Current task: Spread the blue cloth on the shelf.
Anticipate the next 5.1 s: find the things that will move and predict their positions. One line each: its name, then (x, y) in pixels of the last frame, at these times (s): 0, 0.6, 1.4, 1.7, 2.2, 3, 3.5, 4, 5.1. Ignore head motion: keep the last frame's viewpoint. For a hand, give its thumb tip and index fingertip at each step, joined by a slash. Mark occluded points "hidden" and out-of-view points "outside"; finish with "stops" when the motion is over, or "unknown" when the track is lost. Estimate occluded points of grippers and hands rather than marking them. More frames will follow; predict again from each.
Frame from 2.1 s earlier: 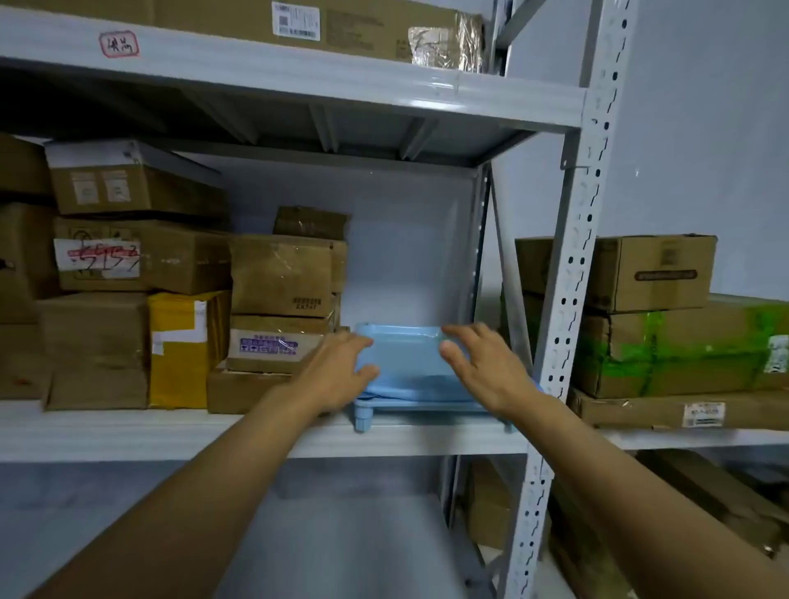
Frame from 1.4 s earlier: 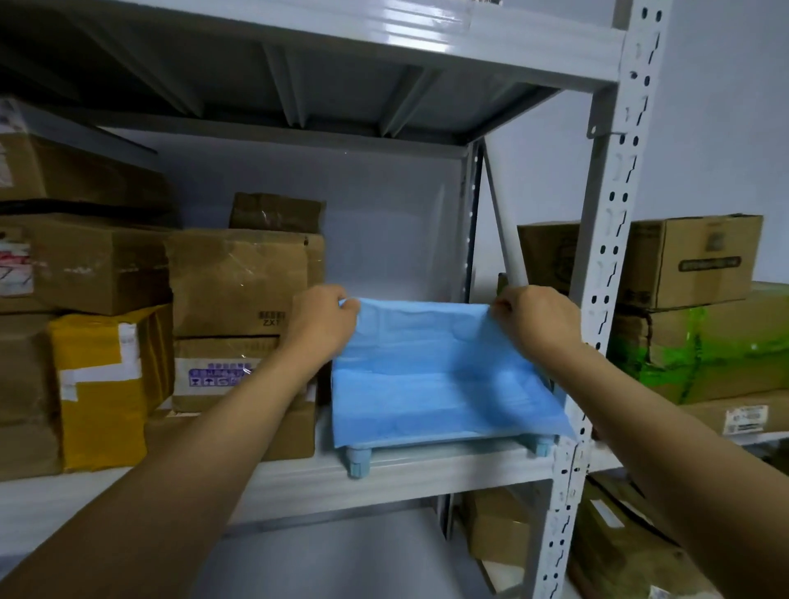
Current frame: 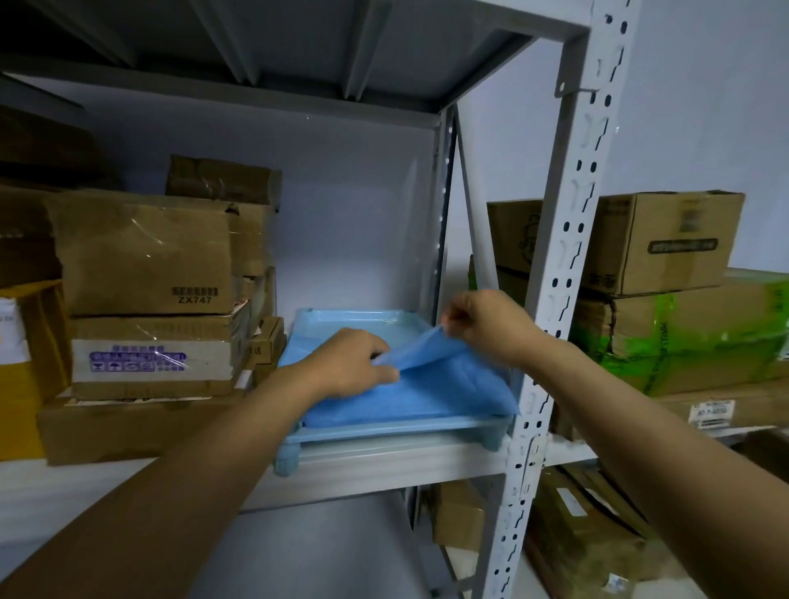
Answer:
blue and white cloth: (425, 383) (373, 322) (409, 358) (401, 368) (390, 356) (370, 342) (394, 344) (401, 380) (359, 350)
left hand: (398, 369)/(372, 373) (334, 195)/(340, 202) (416, 301)/(394, 251) (455, 268)/(408, 270) (397, 291)/(393, 294) (330, 175)/(337, 178) (262, 168)/(250, 147) (330, 215)/(295, 142) (321, 316)/(306, 279)
right hand: (445, 320)/(443, 325) (441, 321)/(436, 240) (454, 240)/(430, 236) (456, 256)/(449, 237) (448, 290)/(440, 267) (439, 283)/(437, 276) (527, 203)/(519, 203) (460, 217)/(486, 169) (389, 311)/(399, 293)

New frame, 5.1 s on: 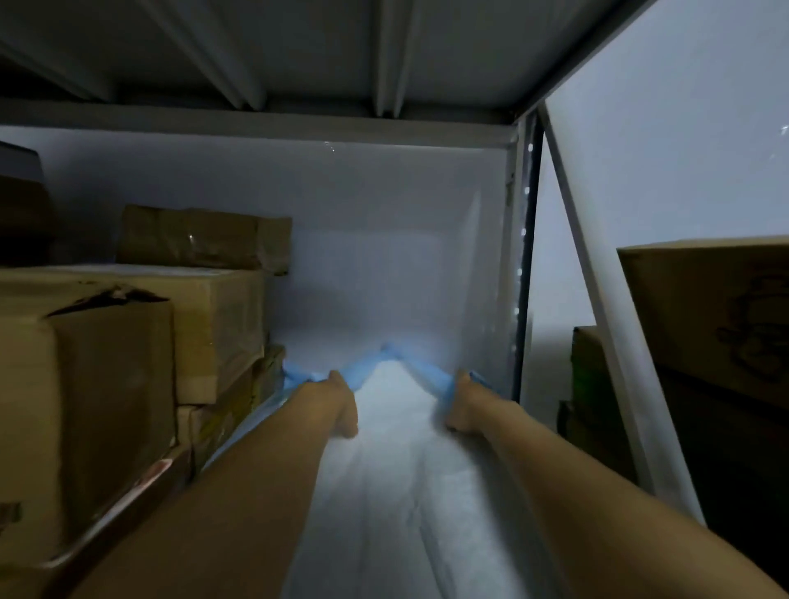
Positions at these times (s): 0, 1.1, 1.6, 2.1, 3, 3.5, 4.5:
blue and white cloth: (401, 475) (410, 495) (415, 520) outside outside outside outside
left hand: (345, 419)/(327, 360) (326, 418)/(332, 401) (331, 429)/(322, 410) outside/(307, 562) outside outside outside
right hand: (447, 409)/(459, 378) (447, 422)/(462, 407) (462, 429)/(486, 419) outside/(563, 573) outside outside outside

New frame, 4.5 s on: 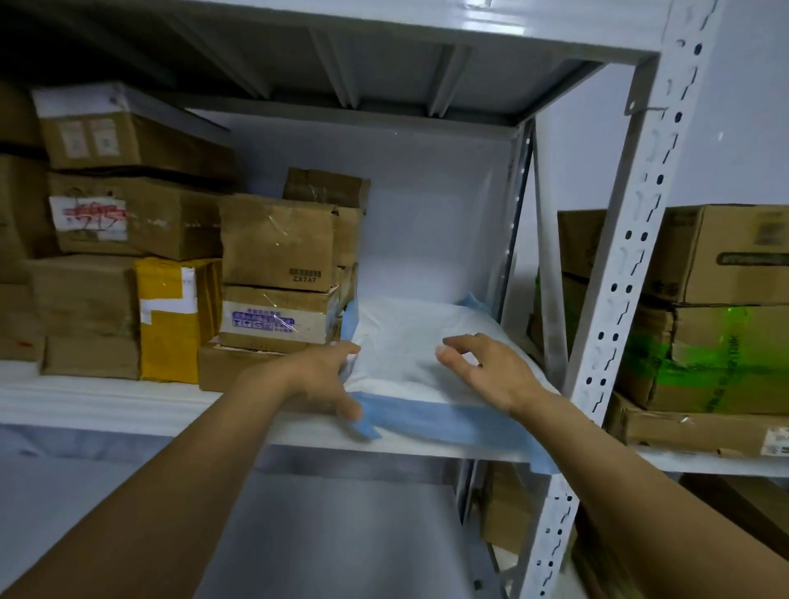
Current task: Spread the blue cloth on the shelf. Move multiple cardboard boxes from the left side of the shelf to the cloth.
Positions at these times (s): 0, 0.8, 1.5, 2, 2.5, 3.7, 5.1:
small cardboard box marked ZA747: (279, 245) (269, 240) (352, 222) (454, 264) (451, 301) (443, 289) (443, 289)
cardboard box with purple-printed white tape: (277, 319) (277, 319) (277, 319) (277, 319) (277, 319) (277, 319) (302, 306)
left hand: (365, 415)/(356, 349) (224, 247)/(228, 232) (277, 216)/(282, 197) (412, 238)/(425, 232) (424, 282)/(431, 281) (256, 238)/(265, 235) (203, 359)/(202, 361)
right hand: (438, 344)/(442, 337) (324, 233)/(314, 245) (378, 233)/(403, 235) (489, 244)/(488, 267) (477, 275)/(477, 295) (347, 263)/(343, 290) (344, 286)/(312, 300)

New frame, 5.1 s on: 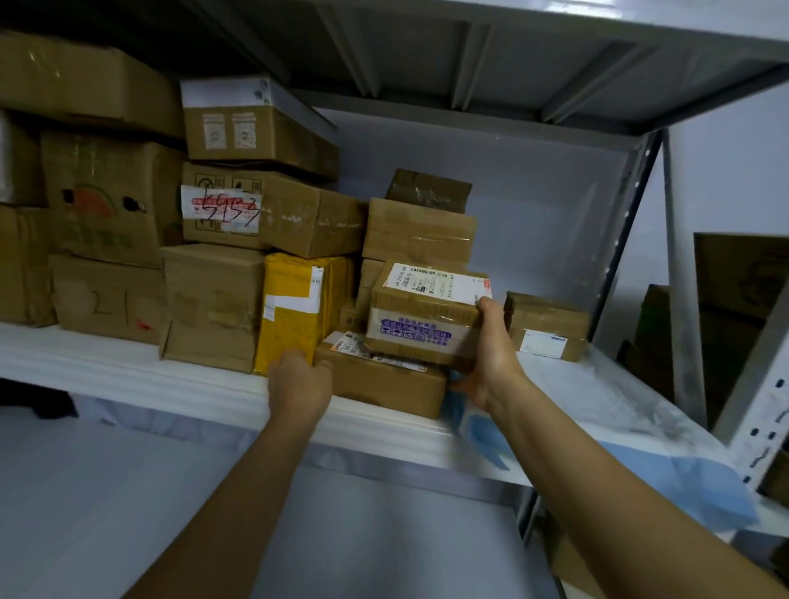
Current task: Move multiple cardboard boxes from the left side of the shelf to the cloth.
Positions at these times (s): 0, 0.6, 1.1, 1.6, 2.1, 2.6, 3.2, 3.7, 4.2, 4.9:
cardboard box with purple-printed white tape: (427, 315) (434, 303) (502, 263) (592, 328) (562, 320) (564, 336) stops
flat cardboard box with shipping label: (385, 377) (389, 381) (422, 355) (511, 347) (537, 361) (587, 366) (583, 396) (569, 390) stops
wide tan cardboard box with label: (419, 235) (419, 235) (419, 235) (419, 235) (419, 235) (419, 235) (419, 235) (419, 235) (419, 235) (436, 222)
left hand: (320, 360)/(316, 361) (313, 331)/(317, 355) (373, 325)/(370, 324) (466, 315)/(475, 317) (496, 323)/(483, 302) (551, 331)/(543, 328) (560, 363)/(534, 354) (570, 351)/(526, 339) (403, 242)/(389, 231) (389, 228)/(372, 213)
right hand: (478, 298)/(443, 310) (490, 287)/(458, 299) (568, 269)/(522, 272) (637, 304)/(609, 325) (600, 316)/(578, 339) (643, 323)/(637, 349) (626, 368)/(622, 381) (615, 348)/(609, 342) (525, 244)/(507, 268) (479, 207)/(466, 244)

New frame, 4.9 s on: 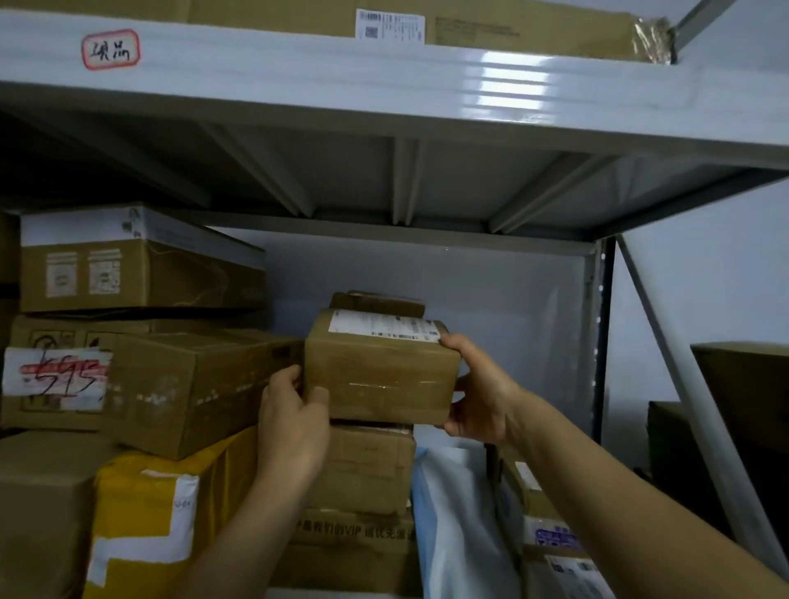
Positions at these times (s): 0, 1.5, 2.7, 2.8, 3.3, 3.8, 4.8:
wide tan cardboard box with label: (380, 368) (547, 391) stops
taped tan cardboard box with label: (364, 469) (364, 469) (502, 385) (535, 397) (582, 455) (590, 445) (590, 445)
left hand: (316, 381)/(296, 357) (405, 376)/(429, 364) (406, 398)/(418, 414) (435, 410)/(439, 425) (507, 432)/(514, 432) (480, 412)/(487, 422) (336, 294)/(329, 309)
right hand: (435, 340)/(425, 384) (500, 358)/(500, 376) (552, 362)/(535, 383) (585, 366)/(566, 389) (635, 395)/(632, 451) (565, 341)/(572, 357) (422, 289)/(426, 332)

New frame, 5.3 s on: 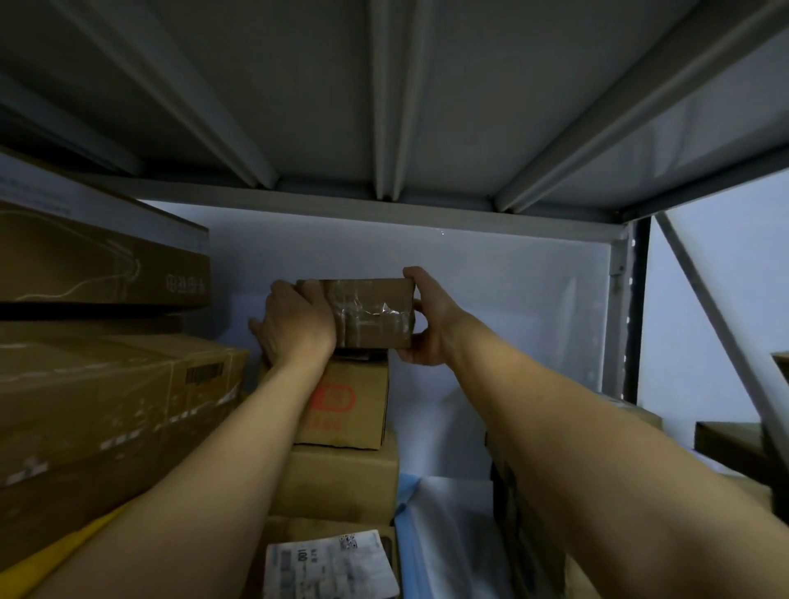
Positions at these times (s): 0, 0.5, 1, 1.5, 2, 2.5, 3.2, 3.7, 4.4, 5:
small dark box with shiny tape: (364, 314) (389, 304) (540, 304) (582, 362) (587, 380) (587, 380) (587, 380) (587, 380) hidden hidden
cardboard box with red logo and green tape: (341, 401) (341, 401) (341, 401) (341, 401) (341, 401) (341, 401) (365, 346) (658, 332) (671, 415) (671, 415)
left hand: (298, 274)/(300, 294) (324, 261)/(322, 273) (413, 275)/(415, 287) (485, 351)/(486, 355) (449, 340)/(451, 346) (303, 349)/(251, 344) (303, 334)/(294, 350) (508, 333)/(508, 339) (518, 408)/(509, 374) (255, 597)/(248, 546)
right hand: (398, 271)/(391, 303) (429, 267)/(419, 302) (586, 277)/(575, 297) (621, 316)/(611, 339) (578, 280)/(585, 303) (406, 347)/(403, 381) (418, 330)/(429, 334) (765, 263)/(675, 303) outside (395, 537)/(391, 567)

